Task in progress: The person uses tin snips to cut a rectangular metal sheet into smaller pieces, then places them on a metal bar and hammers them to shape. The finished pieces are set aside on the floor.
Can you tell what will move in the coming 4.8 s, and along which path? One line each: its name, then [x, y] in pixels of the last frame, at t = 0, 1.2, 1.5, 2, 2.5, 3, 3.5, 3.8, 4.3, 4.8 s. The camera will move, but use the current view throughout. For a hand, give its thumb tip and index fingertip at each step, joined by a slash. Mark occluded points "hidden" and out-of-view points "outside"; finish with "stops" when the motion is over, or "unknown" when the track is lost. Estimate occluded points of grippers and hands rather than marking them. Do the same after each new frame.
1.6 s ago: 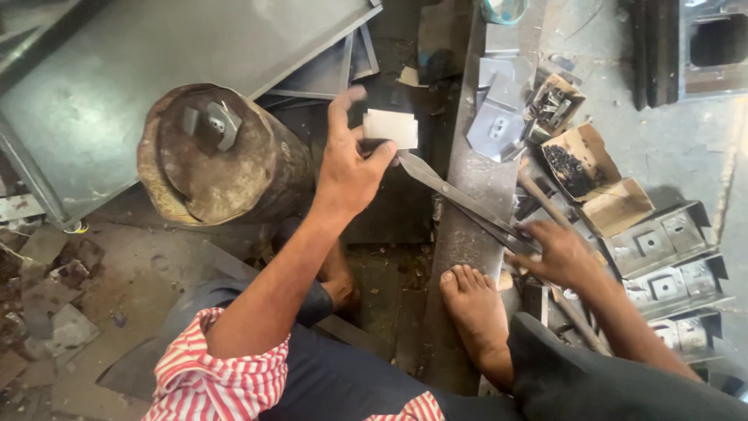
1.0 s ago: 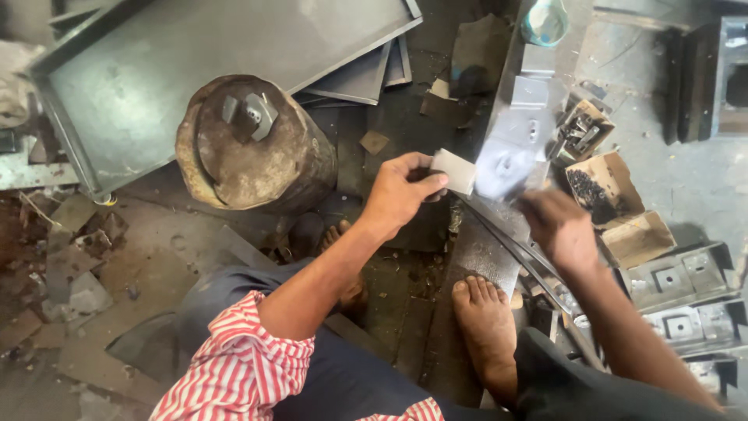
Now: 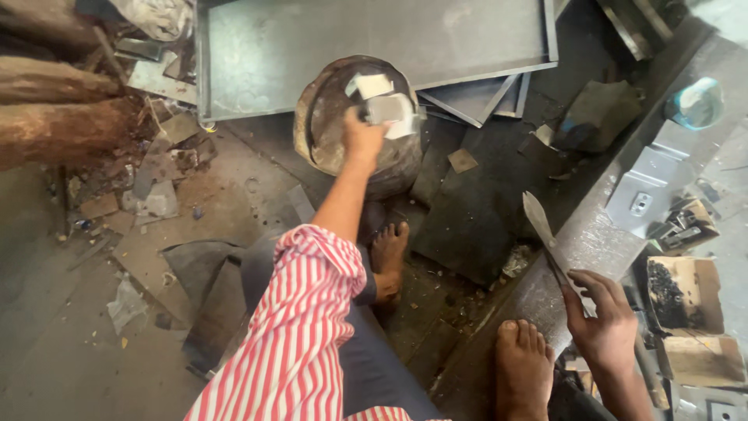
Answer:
long metal tin snips: [554, 255] [552, 280] [665, 375] outside outside [678, 220] [566, 212] [572, 203] [558, 212] [558, 208]
small notched metal plate: [374, 87] [348, 123] stops
metal plate with angled corners: [392, 115] [371, 133] stops
rectangular metal sheet: hidden hidden hidden hidden [541, 174] [545, 118] [495, 99] [509, 99] [503, 91] [510, 92]
left hand: [389, 126]/[359, 109] [429, 118]/[433, 109] [502, 181]/[510, 175] [543, 181]/[546, 156] [545, 160]/[528, 152] [534, 112]/[529, 104] [511, 114]/[505, 100] [523, 110]/[525, 106] [517, 104]/[517, 99] [526, 104]/[533, 104]
right hand: [567, 285]/[575, 271] [567, 368]/[587, 369] [622, 416]/[626, 399] outside outside [597, 290]/[591, 282] [536, 278]/[531, 277] [540, 277]/[541, 275] [538, 288]/[536, 272] [534, 286]/[537, 272]

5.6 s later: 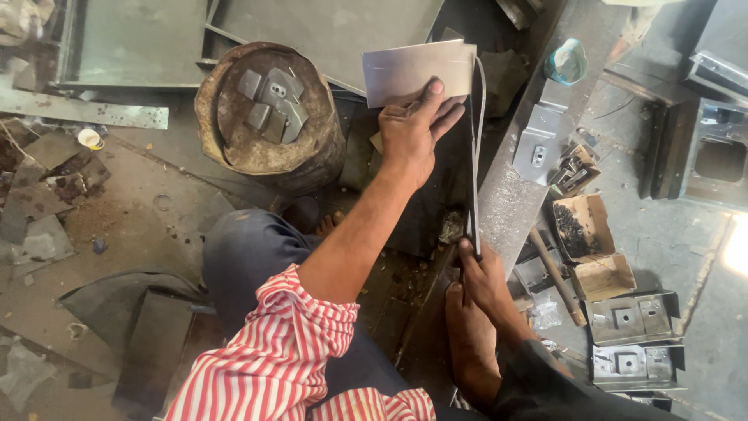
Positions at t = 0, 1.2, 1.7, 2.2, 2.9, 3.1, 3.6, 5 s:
long metal tin snips: [475, 170] [478, 164] [472, 165] [457, 170] [457, 167] stops
rectangular metal sheet: [418, 74] [430, 87] [423, 77] [411, 43] [419, 52] [424, 56] [420, 58] [421, 74]
left hand: [437, 84]/[445, 84] [453, 102]/[458, 101] [443, 91]/[447, 89] [423, 71]/[411, 41] [424, 74]/[418, 44] [426, 75]/[420, 44] [423, 77]/[417, 44] [430, 95]/[420, 62]

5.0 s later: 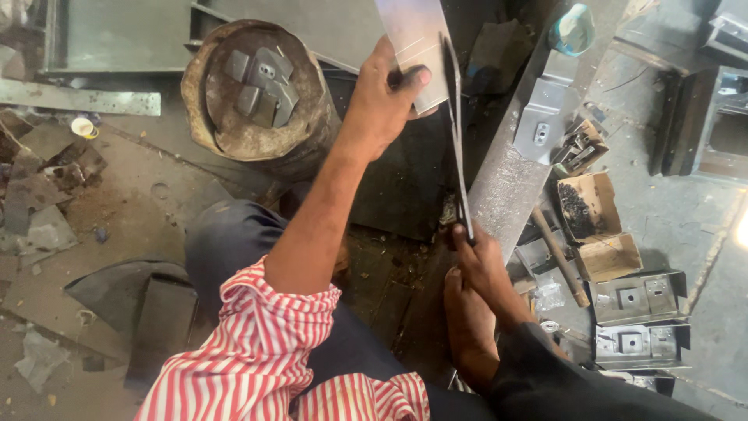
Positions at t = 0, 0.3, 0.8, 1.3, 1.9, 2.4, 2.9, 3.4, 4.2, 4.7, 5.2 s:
long metal tin snips: [458, 143] [455, 139] [454, 138] [461, 137] [467, 130] [458, 134] [449, 136] [445, 137] [447, 141] [445, 137] [450, 145]
rectangular metal sheet: [415, 47] [414, 48] [413, 50] [428, 68] [449, 53] [433, 19] [427, 37] [425, 43] [426, 52] [424, 52] [433, 64]
left hand: [424, 70]/[413, 34] [425, 71]/[416, 37] [427, 74]/[415, 35] [437, 94]/[430, 60] [461, 98]/[461, 65] [390, 36]/[389, 33] [401, 45]/[400, 34] [400, 48]/[400, 38] [407, 50]/[409, 46] [403, 52]/[404, 42] [414, 73]/[411, 59]
right hand: [456, 226]/[452, 231] [455, 224]/[456, 233] [454, 226]/[453, 232] [455, 220]/[457, 219] [451, 217]/[451, 220] [450, 221]/[449, 218] [449, 231]/[444, 220] [446, 230]/[440, 215] [448, 226]/[450, 238] [441, 219]/[440, 227] [450, 229]/[449, 235]

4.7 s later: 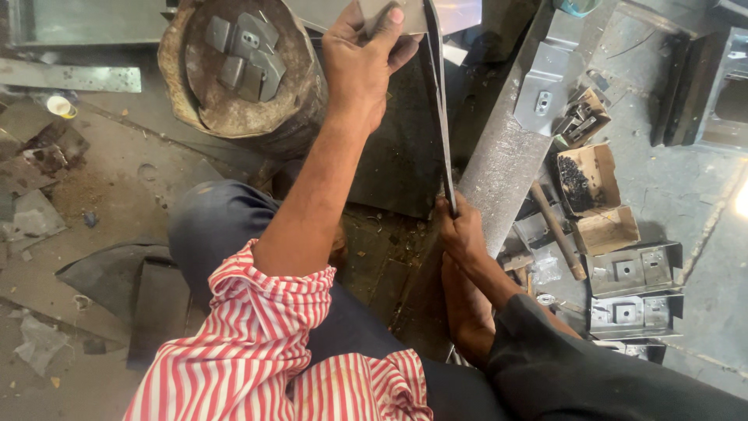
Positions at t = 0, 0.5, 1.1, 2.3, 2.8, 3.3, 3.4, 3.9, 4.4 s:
rectangular metal sheet: [418, 15] [428, 30] [430, 36] [408, 11] [398, 8] [400, 13] stops
left hand: [395, 16]/[396, 5] [408, 39]/[404, 25] [412, 42]/[411, 28] [410, 13]/[410, 2] [405, 7]/outside [404, 8]/[409, 3] [406, 8]/[409, 4] [404, 10]/[406, 10] [405, 9]/[407, 16]
right hand: [437, 198]/[436, 206] [447, 208]/[446, 214] [443, 203]/[442, 212] [453, 212]/[451, 204] [447, 211]/[442, 203] [446, 210]/[439, 205] [446, 209]/[441, 202] [445, 204]/[446, 211] [445, 200]/[445, 211]

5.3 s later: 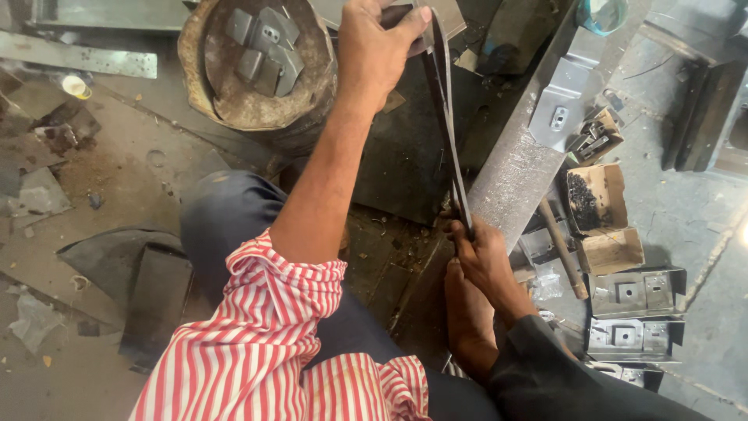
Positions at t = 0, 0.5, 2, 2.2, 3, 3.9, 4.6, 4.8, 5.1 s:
long metal tin snips: [448, 126] [446, 124] [408, 169] [454, 164] [458, 132] [458, 135] [460, 129] [457, 138] [448, 136]
rectangular metal sheet: [435, 23] [436, 20] hidden hidden [426, 28] [427, 31] [432, 26] [441, 10] [450, 26]
right hand: [455, 223]/[452, 223] [454, 223]/[448, 218] [431, 259]/[435, 228] [467, 255]/[472, 225] [461, 226]/[459, 219] [457, 220]/[458, 228] [460, 225]/[458, 221] [460, 231]/[459, 232] [457, 230]/[455, 229]

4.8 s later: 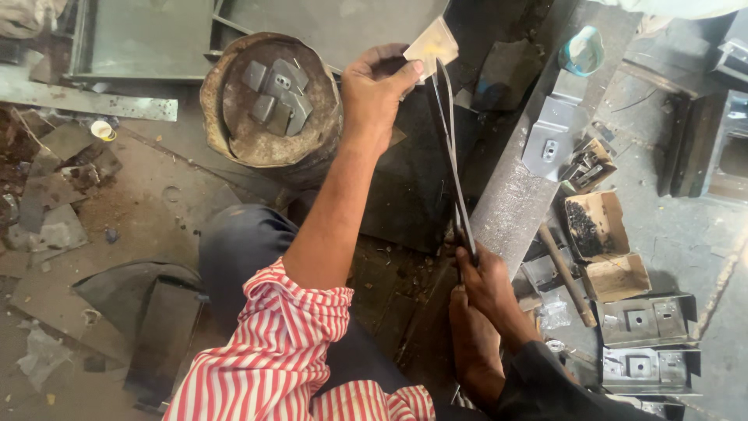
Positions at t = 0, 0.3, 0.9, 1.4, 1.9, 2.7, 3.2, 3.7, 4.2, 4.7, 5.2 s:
long metal tin snips: [452, 161] [444, 159] [441, 157] [440, 154] [438, 154] [432, 149] [433, 150] [663, 174] [634, 243] [602, 253] [678, 259]
rectangular metal sheet: [431, 48] [440, 62] [437, 68] [436, 68] [435, 67] [431, 65] [430, 50] [508, 165] [554, 160] stops
small square metal offcut: hidden hidden hidden hidden hidden hidden hidden hidden hidden [449, 203] [422, 148]
left hand: [421, 66]/[414, 50] [417, 66]/[410, 49] [414, 67]/[411, 51] [414, 66]/[412, 54] [413, 64]/[412, 53] [409, 66]/[405, 50] [396, 59]/[393, 49] [495, 158]/[494, 152] [475, 144]/[473, 144] [446, 198]/[433, 186] [420, 151]/[429, 146]
right hand: [460, 249]/[459, 250] [457, 248]/[455, 248] [452, 245]/[446, 238] [451, 245]/[445, 239] [450, 244]/[444, 237] [446, 240]/[444, 230] [448, 242]/[445, 229] [565, 256]/[565, 247] [571, 306]/[569, 301] [564, 316]/[561, 313] [594, 306]/[592, 296]

